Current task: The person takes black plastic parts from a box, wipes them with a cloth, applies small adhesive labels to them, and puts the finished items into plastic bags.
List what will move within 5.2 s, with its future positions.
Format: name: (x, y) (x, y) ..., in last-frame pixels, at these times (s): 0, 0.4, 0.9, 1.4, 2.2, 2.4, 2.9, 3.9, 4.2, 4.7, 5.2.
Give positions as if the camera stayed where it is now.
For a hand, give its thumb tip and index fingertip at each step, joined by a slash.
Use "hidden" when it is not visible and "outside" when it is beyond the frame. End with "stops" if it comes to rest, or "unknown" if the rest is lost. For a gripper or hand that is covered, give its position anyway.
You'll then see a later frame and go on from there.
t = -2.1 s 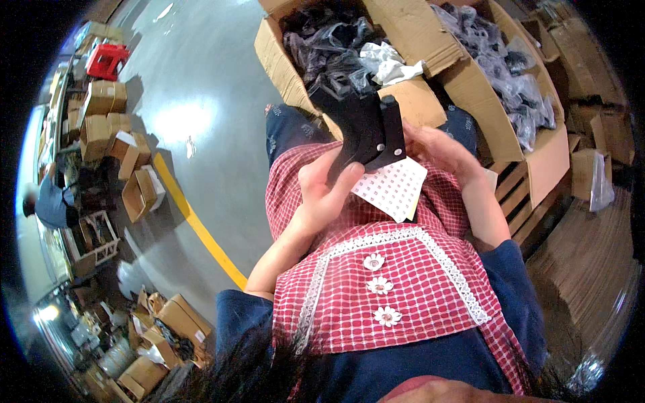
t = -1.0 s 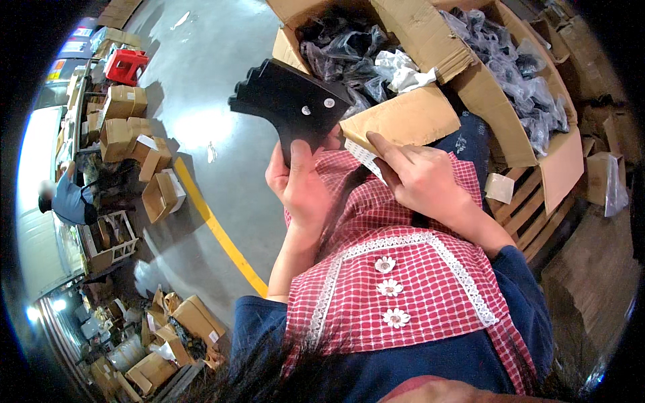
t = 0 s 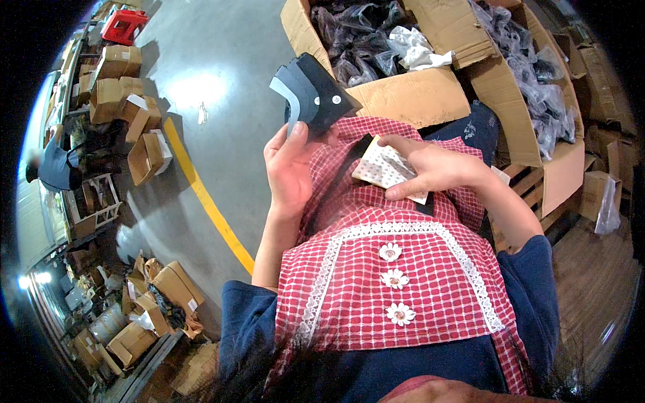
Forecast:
stack of black angled plastic parts: (312, 97) (309, 99) (315, 101) (306, 83) (320, 92) (325, 91) (328, 86) (332, 87) (356, 93) (369, 99) (374, 99)
sheet of small round labels: (388, 169) (382, 169) (385, 164) (376, 157) (380, 165) (378, 165) (378, 161) (373, 162) (389, 166) (398, 174) (399, 169)
left hand: (300, 126)/(319, 116) (291, 131)/(312, 117) (295, 132)/(317, 121) (300, 127)/(313, 105) (318, 136)/(334, 120) (323, 131)/(339, 121) (333, 126)/(344, 118) (334, 120)/(347, 110) (360, 127)/(368, 123) (379, 139)/(383, 134) (372, 135)/(379, 132)
right hand: (392, 197)/(386, 140) (392, 196)/(371, 148) (392, 188)/(379, 152) (382, 149)/(362, 123) (383, 133)/(361, 127) (381, 133)/(362, 127) (387, 130)/(387, 103) (391, 127)/(390, 114) (412, 114)/(415, 105) (384, 111)/(386, 102) (423, 84)/(427, 77)

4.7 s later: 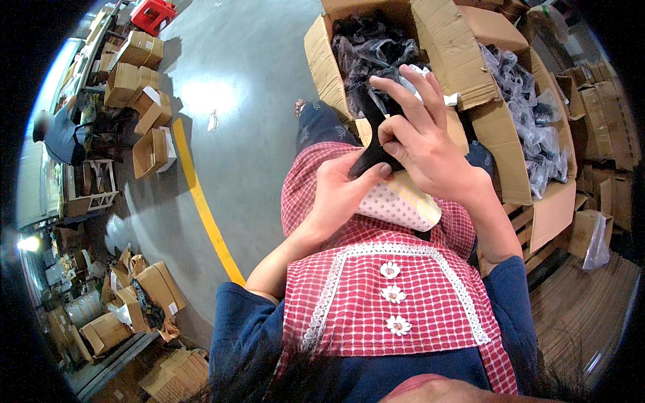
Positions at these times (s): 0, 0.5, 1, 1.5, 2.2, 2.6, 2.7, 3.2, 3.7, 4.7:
stack of black angled plastic parts: (379, 131) (384, 131) (357, 119) (364, 124) (396, 142) (403, 157) (406, 161) (409, 172) (412, 176) (428, 187)
sheet of small round labels: (397, 201) (399, 198) (395, 197) (389, 203) (405, 214) (410, 213) (412, 217) (417, 222) (417, 222) (418, 233)
left hand: (383, 168)/(387, 164) (378, 164)/(384, 162) (354, 150)/(365, 145) (360, 150)/(372, 148) (387, 169)/(395, 168) (388, 175)/(399, 176) (389, 176)/(401, 176) (400, 187)/(409, 187) (402, 190)/(409, 192) (410, 208)/(411, 211)
right hand: (392, 143)/(394, 134) (428, 122)/(433, 116) (399, 167)/(401, 156) (396, 173)/(398, 163) (416, 134)/(426, 106) (413, 141)/(426, 106) (419, 147)/(433, 112) (427, 176)/(432, 172) (433, 165)/(440, 153) (444, 176)/(425, 140)

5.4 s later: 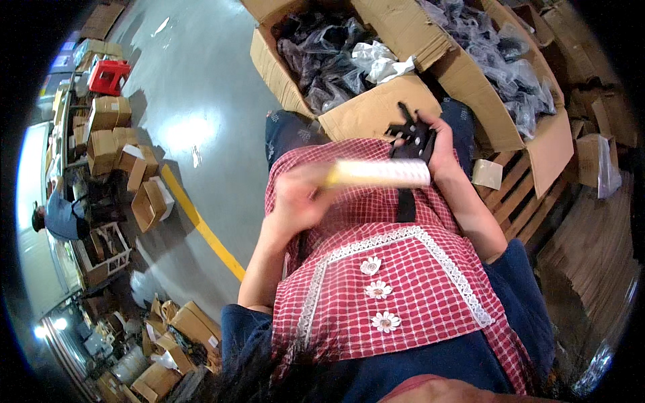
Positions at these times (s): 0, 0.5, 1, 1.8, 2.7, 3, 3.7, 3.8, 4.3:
stack of black angled plastic parts: (413, 139) (444, 156) (384, 121) (407, 159) (406, 137) (411, 139) (401, 139) (401, 140) (411, 152)
sheet of small round labels: (377, 174) (383, 86) stops
left hand: (336, 188)/(337, 174) (400, 113)/(406, 120) (381, 139)/(377, 112) (389, 147)/(402, 148) (376, 134)/(379, 115) (378, 131)/(383, 113) (384, 145)/(386, 127) (382, 150)/(386, 130) (369, 140)/(384, 129)
right hand: (421, 113)/(408, 115) (472, 131)/(439, 97) (416, 115)/(415, 89) (418, 154)/(409, 123) (433, 122)/(425, 116) (435, 120)/(427, 114) (420, 131)/(420, 116) (424, 133)/(426, 119) (446, 143)/(438, 133)

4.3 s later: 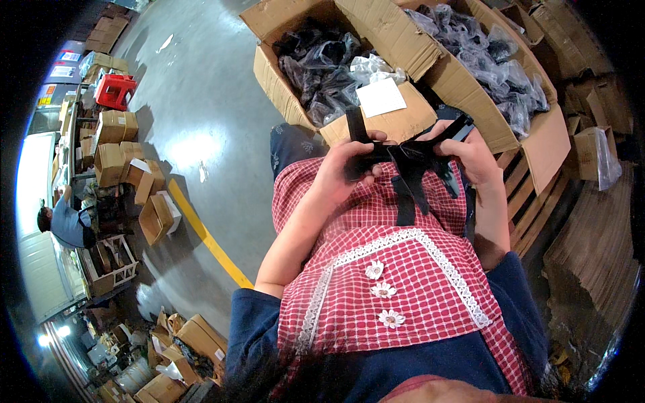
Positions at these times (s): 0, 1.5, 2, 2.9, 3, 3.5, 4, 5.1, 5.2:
stack of black angled plastic parts: (409, 158) (387, 167) (377, 171) (389, 172) (392, 174) (399, 187) (403, 178) (419, 128) (421, 124)
clear plastic bag: hidden hidden hidden hidden hidden hidden hidden (282, 52) (259, 42)
left hand: (368, 148)/(382, 137) (375, 138)/(396, 145) (378, 152)/(387, 155) (372, 137)/(403, 163) (381, 147)/(404, 168) (388, 192)/(401, 183) (386, 141)/(396, 158) (245, 67)/(247, 61) (219, 64)/(221, 57)
right hand: (442, 147)/(434, 138) (423, 156)/(421, 157) (402, 214)/(411, 211) (412, 140)/(399, 117) (409, 143)/(396, 115) (400, 167)/(384, 150) (420, 168)/(410, 164) (436, 131)/(430, 127) (437, 128)/(432, 124)

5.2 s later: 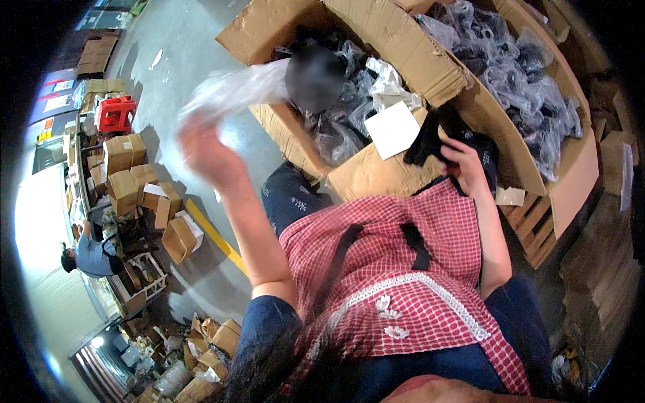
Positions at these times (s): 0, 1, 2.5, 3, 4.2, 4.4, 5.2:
stack of black angled plastic parts: (428, 141) (430, 117) (422, 122) (446, 115) (378, 176) (371, 183) (374, 163)
sheet of small round labels: (393, 130) (393, 130) (393, 111) stops
clear plastic bag: (247, 89) (225, 98) (371, 150) (392, 160) (370, 182) (363, 186) (367, 167)
left hand: (211, 123)/(211, 113) (225, 132)/(218, 124) (397, 121)/(378, 126) (394, 136)/(388, 138) (353, 179)/(347, 178) (349, 185)/(339, 178) (348, 177)/(340, 175)
right hand: (444, 147)/(439, 139) (443, 127)/(439, 119) (433, 130)/(430, 123) (464, 129)/(464, 117) (389, 170)/(386, 158) (381, 180)/(374, 170) (385, 160)/(381, 146)

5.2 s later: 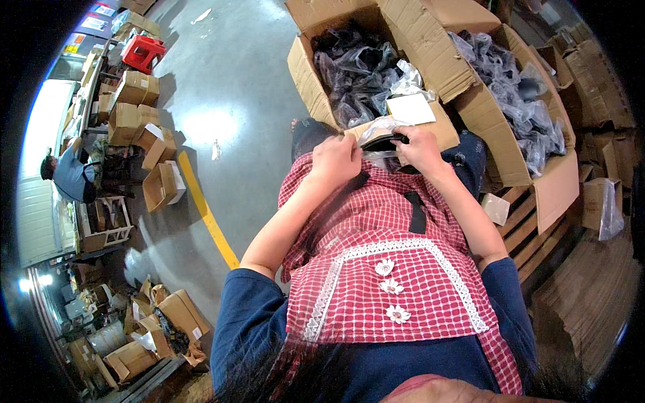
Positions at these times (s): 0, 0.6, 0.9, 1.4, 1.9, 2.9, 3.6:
stack of black angled plastic parts: (384, 144) (371, 153) (373, 155) (356, 152) (365, 156) (410, 200) (431, 184)
clear plastic bag: (377, 144) (367, 152) (363, 154) (349, 153) (363, 149) (403, 174) (431, 177)
left hand: (359, 147)/(351, 143) (345, 163)/(339, 162) (348, 173)/(340, 174) (335, 145)/(330, 142) (323, 136)/(322, 133) (395, 198)/(407, 178) (406, 161)/(412, 155)
right hand: (395, 143)/(393, 132) (383, 150)/(377, 140) (383, 147)/(378, 140) (363, 152)/(361, 135) (400, 146)/(402, 142) (413, 208)/(402, 179) (449, 178)/(447, 156)

